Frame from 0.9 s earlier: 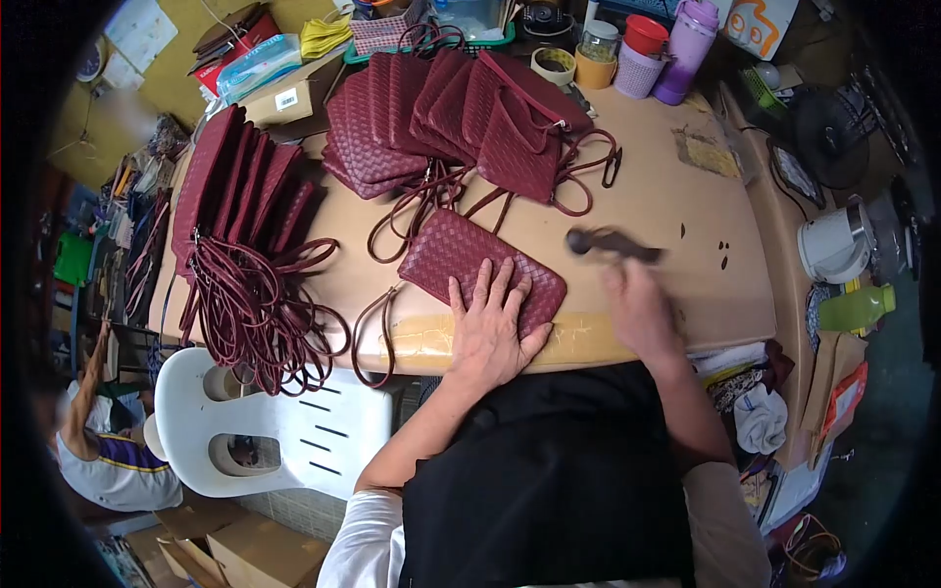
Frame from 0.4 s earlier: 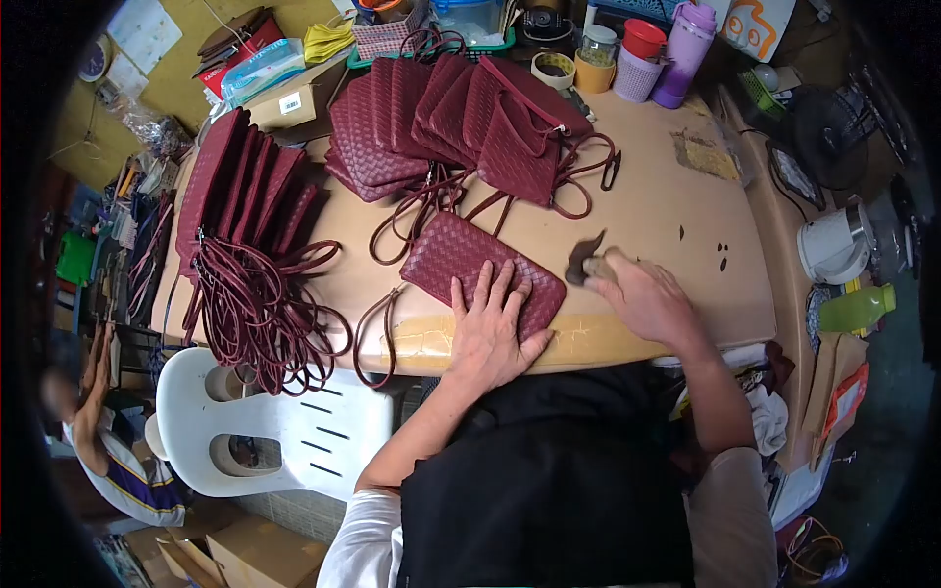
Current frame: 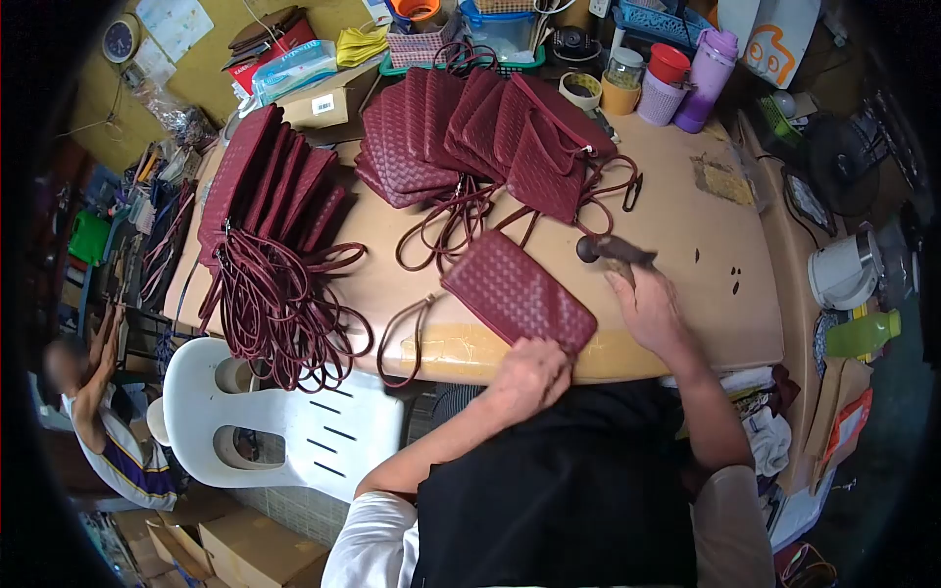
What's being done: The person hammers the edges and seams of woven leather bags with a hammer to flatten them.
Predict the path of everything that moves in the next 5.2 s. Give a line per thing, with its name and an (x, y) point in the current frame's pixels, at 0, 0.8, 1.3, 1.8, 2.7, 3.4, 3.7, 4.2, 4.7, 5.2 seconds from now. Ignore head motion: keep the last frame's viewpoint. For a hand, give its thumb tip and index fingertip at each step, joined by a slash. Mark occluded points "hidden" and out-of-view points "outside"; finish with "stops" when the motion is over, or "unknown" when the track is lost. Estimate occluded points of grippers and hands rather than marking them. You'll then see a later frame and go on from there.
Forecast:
maroon woven wristlet bag: (519, 295) (587, 350) (578, 342) (561, 299) (565, 316) (560, 337) (564, 342) (561, 320) (584, 318) (571, 319)
wooden-handled hammer: (623, 270) (615, 229) (616, 256) (602, 236) (676, 261) stops
left hand: (560, 372)/(561, 362) (544, 338)/(558, 309) (539, 285)/(536, 261) (504, 254)/(505, 239) (502, 313)/(488, 279) (516, 294)/(510, 289) (524, 296)/(520, 294) (494, 291)/(498, 285) (516, 303)/(514, 298) (501, 296)/(506, 293)
right hand: (608, 280)/(616, 270) (594, 231)/(606, 237) (603, 255)/(620, 252) (583, 251)/(599, 252) (659, 263)/(669, 236) (521, 282)/(526, 287) (532, 280)/(551, 294) (627, 273)/(629, 293) (664, 263)/(650, 268) (649, 267)/(638, 281)

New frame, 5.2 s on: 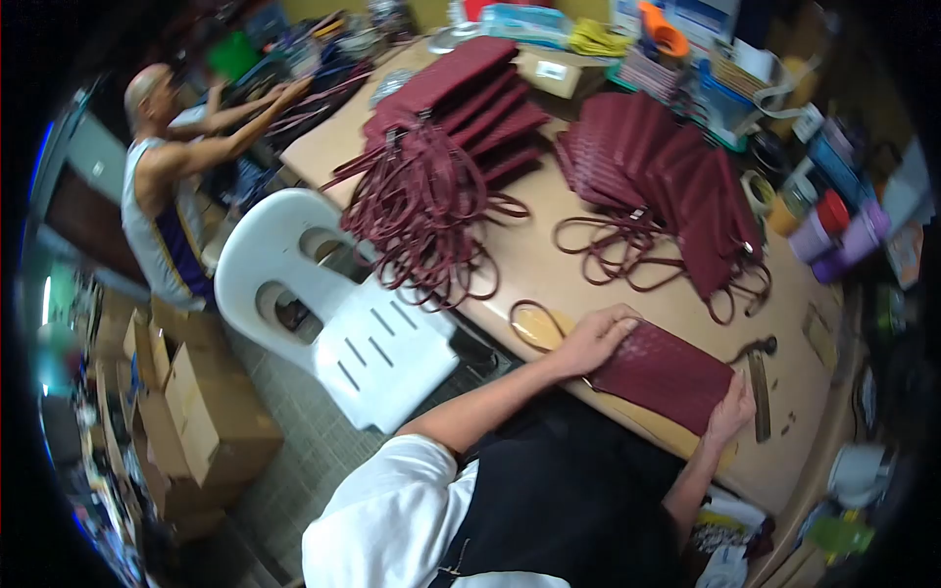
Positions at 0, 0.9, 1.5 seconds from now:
left hand: (632, 323)/(633, 323) (625, 308)/(622, 323) (609, 357)/(602, 336)
right hand: (743, 370)/(727, 377) (720, 366)/(714, 372) (659, 372)/(675, 357)

